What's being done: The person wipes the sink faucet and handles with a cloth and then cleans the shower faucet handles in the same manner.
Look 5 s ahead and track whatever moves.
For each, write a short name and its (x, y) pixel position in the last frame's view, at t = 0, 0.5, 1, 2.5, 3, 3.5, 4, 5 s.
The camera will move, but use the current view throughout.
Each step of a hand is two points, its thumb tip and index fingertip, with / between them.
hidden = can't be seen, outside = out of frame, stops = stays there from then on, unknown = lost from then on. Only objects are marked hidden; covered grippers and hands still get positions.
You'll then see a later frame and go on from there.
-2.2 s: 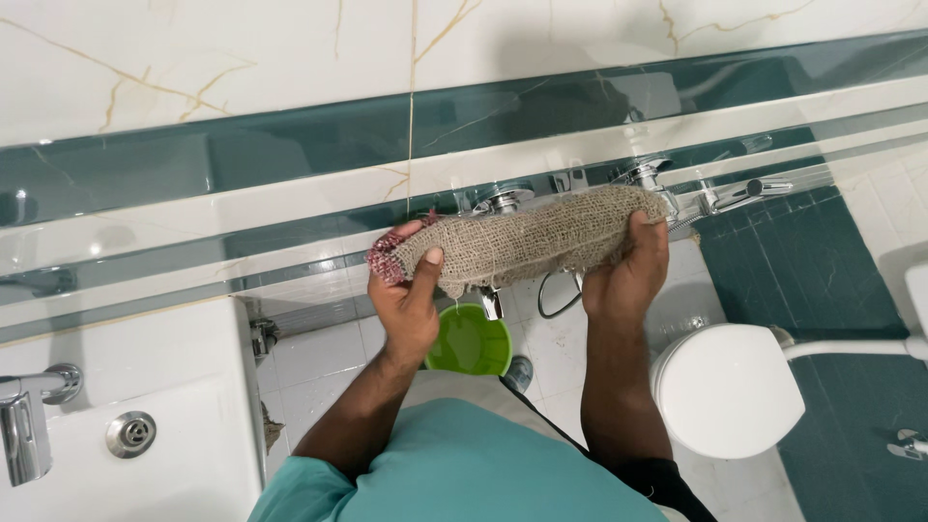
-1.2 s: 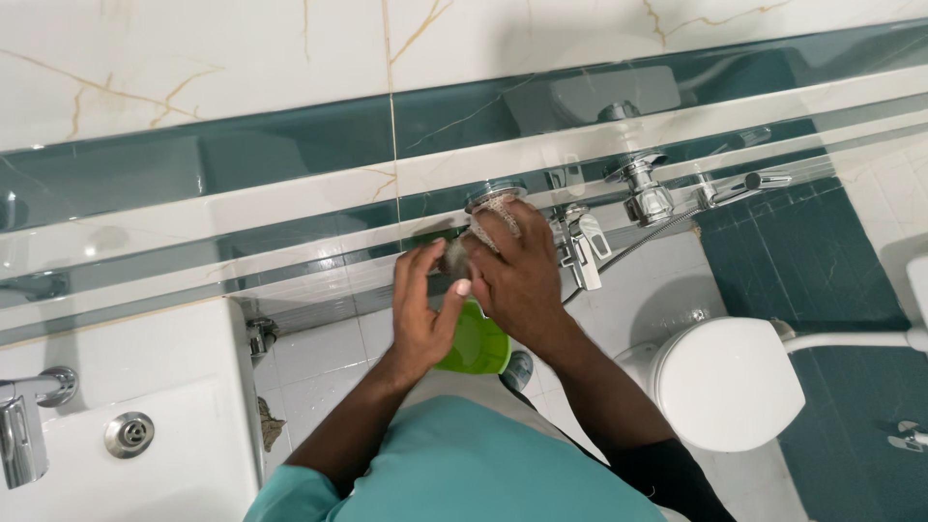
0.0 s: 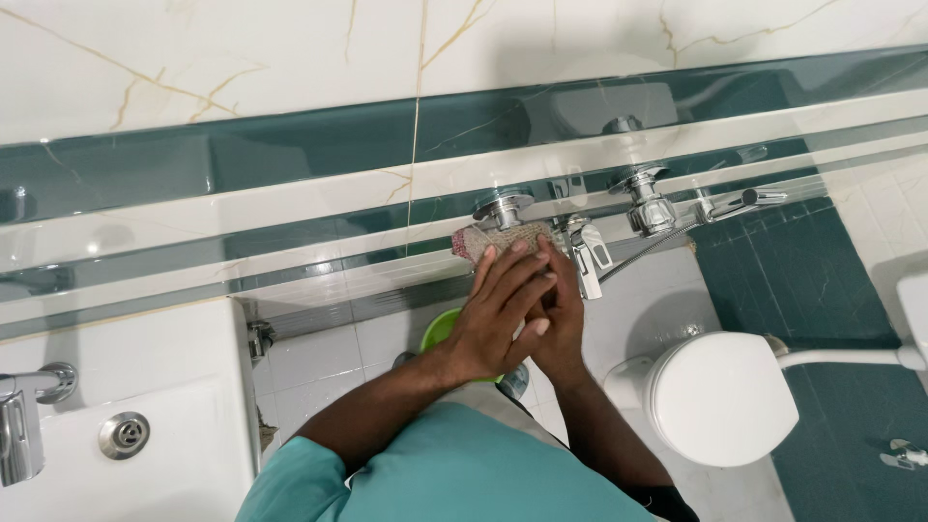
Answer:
beige woven cleaning cloth: (503, 241) (504, 258) (507, 250) (504, 266) (508, 300) (643, 344) (619, 239) (612, 236)
left hand: (543, 324)/(547, 279) (506, 282)/(497, 242) (510, 268)/(486, 226) (510, 274)/(486, 242) (515, 316)/(497, 295) (631, 383)/(627, 330) (589, 266)/(560, 233) (592, 293)/(591, 262)
right hand: (524, 282)/(541, 240) (481, 264)/(507, 223) (500, 269)/(509, 223) (517, 294)/(500, 247) (537, 322)/(529, 299) (674, 333)/(668, 304) (654, 262)/(658, 216) (608, 259)/(619, 230)

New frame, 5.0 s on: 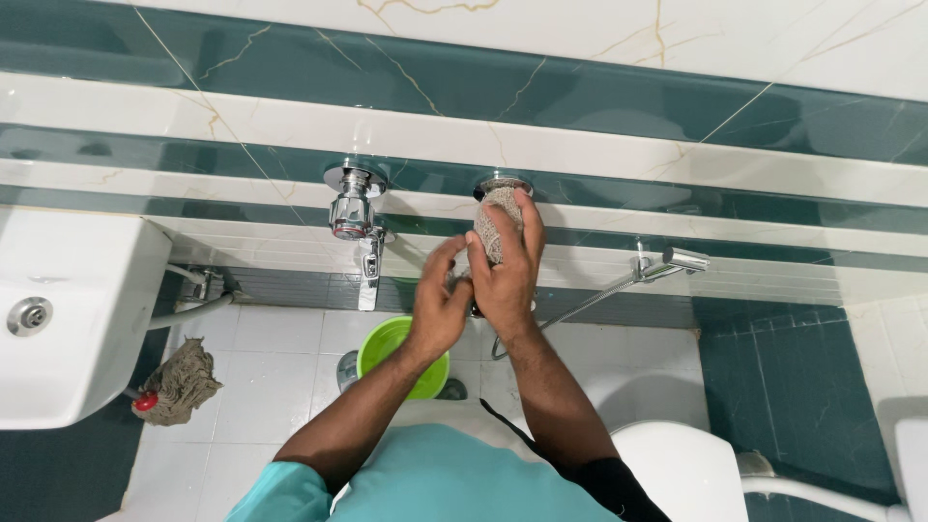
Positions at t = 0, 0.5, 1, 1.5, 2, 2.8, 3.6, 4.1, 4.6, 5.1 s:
beige woven cleaning cloth: (494, 225) (489, 216) (492, 218) (488, 228) (494, 228) (501, 249) (486, 234) (485, 253) (485, 251) (482, 245)
left hand: (467, 280)/(473, 248) (488, 226)/(478, 202) (497, 269)/(474, 216) (486, 260)/(475, 222) (505, 262)/(466, 205) (509, 217)/(510, 218) (501, 222)/(507, 223) (486, 207)/(507, 219) (489, 217)/(504, 220) (475, 215)/(501, 224)
right hand: (470, 237)/(483, 209) (472, 243)/(465, 220) (487, 235)/(488, 205) (475, 254)/(467, 228) (477, 228)/(481, 213) (505, 253)/(525, 223) (494, 276)/(506, 242) (473, 267)/(502, 211) (502, 255)/(502, 231) (475, 261)/(488, 211)

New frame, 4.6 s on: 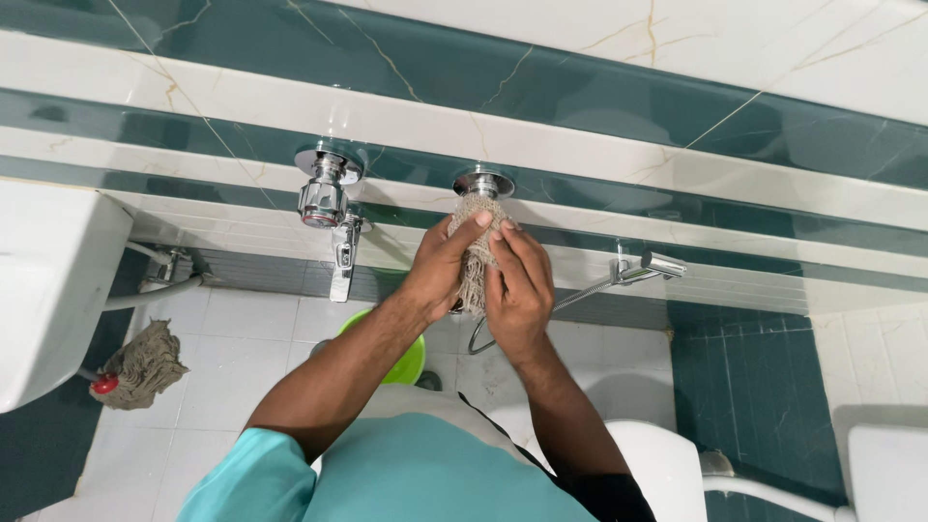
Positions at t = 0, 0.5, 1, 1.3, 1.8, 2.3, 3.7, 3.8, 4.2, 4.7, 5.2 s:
beige woven cleaning cloth: (476, 249) (473, 243) (481, 238) (471, 319) (484, 365) (502, 276) (478, 257) (476, 257) (483, 274) (486, 244) (478, 247)
left hand: (482, 216)/(497, 218) (467, 212)/(493, 222) (453, 234)/(475, 233) (478, 310)/(480, 296) (491, 378)/(492, 361) (478, 268)/(483, 232) (479, 271)/(472, 221) (480, 270)/(475, 218) (473, 274)/(481, 248) (474, 253)/(469, 208) (486, 259)/(476, 212)
right hand: (493, 255)/(495, 230) (465, 260)/(481, 210) (478, 255)/(465, 235) (499, 325)/(495, 303) (509, 369)/(501, 340) (537, 254)/(542, 235) (479, 274)/(479, 233) (480, 272)/(478, 229) (506, 269)/(495, 248) (496, 266)/(503, 225) (483, 261)/(486, 222)

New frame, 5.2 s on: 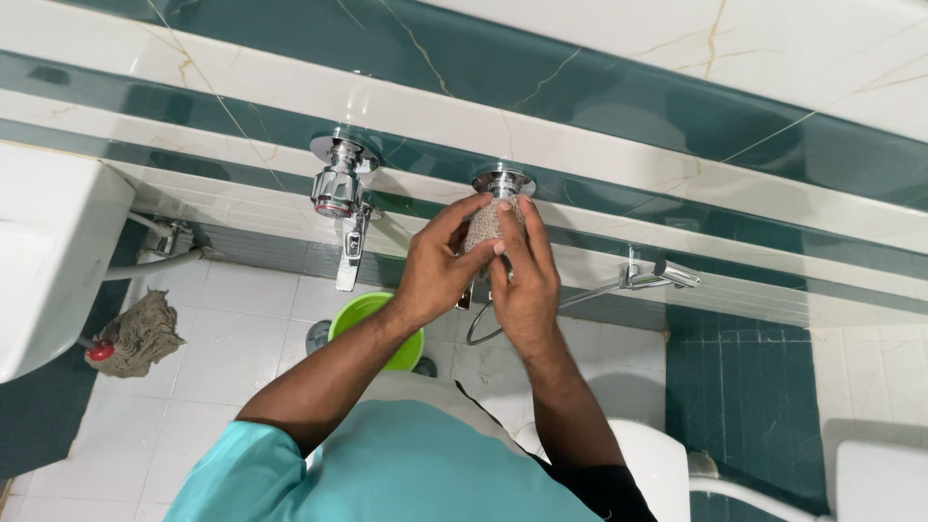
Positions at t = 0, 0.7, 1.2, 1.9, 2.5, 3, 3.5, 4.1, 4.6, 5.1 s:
beige woven cleaning cloth: (490, 232) (490, 230) (487, 238) (492, 250) (478, 317) (500, 294) (503, 225) (496, 241) (495, 226) (491, 222)
left hand: (498, 245)/(491, 196) (488, 243)/(486, 196) (492, 259)/(485, 214) (496, 272)/(473, 219) (480, 321)/(476, 310) (488, 274)/(500, 251) (491, 222)/(484, 199) (485, 221)/(499, 232) (477, 211)/(498, 222) (479, 198)/(497, 206)
right hand: (494, 247)/(501, 207) (485, 238)/(503, 197) (498, 239)/(498, 216) (512, 251)/(505, 229) (489, 344)/(494, 290) (527, 285)/(525, 270) (498, 246)/(519, 209) (487, 261)/(499, 229) (482, 244)/(491, 213) (469, 243)/(492, 201)

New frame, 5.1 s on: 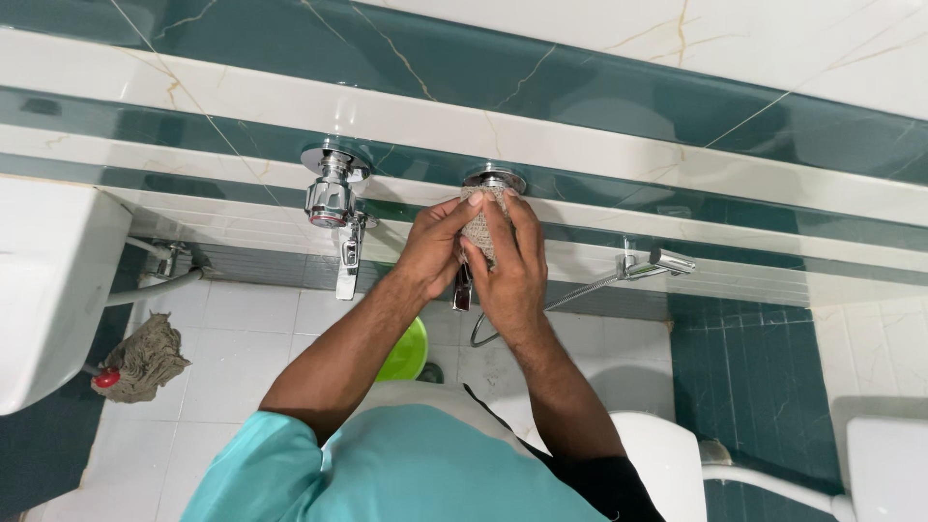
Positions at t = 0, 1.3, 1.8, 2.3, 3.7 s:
beige woven cleaning cloth: (486, 222) (497, 243) (491, 239) (489, 235) (495, 221)
left hand: (474, 198)/(492, 205) (492, 228)/(499, 227) (486, 206)/(505, 216) (495, 243)/(497, 222) (477, 208)/(502, 218)
right hand: (465, 243)/(486, 201) (491, 258)/(501, 216) (472, 246)/(498, 206) (491, 255)/(503, 227) (473, 233)/(515, 189)

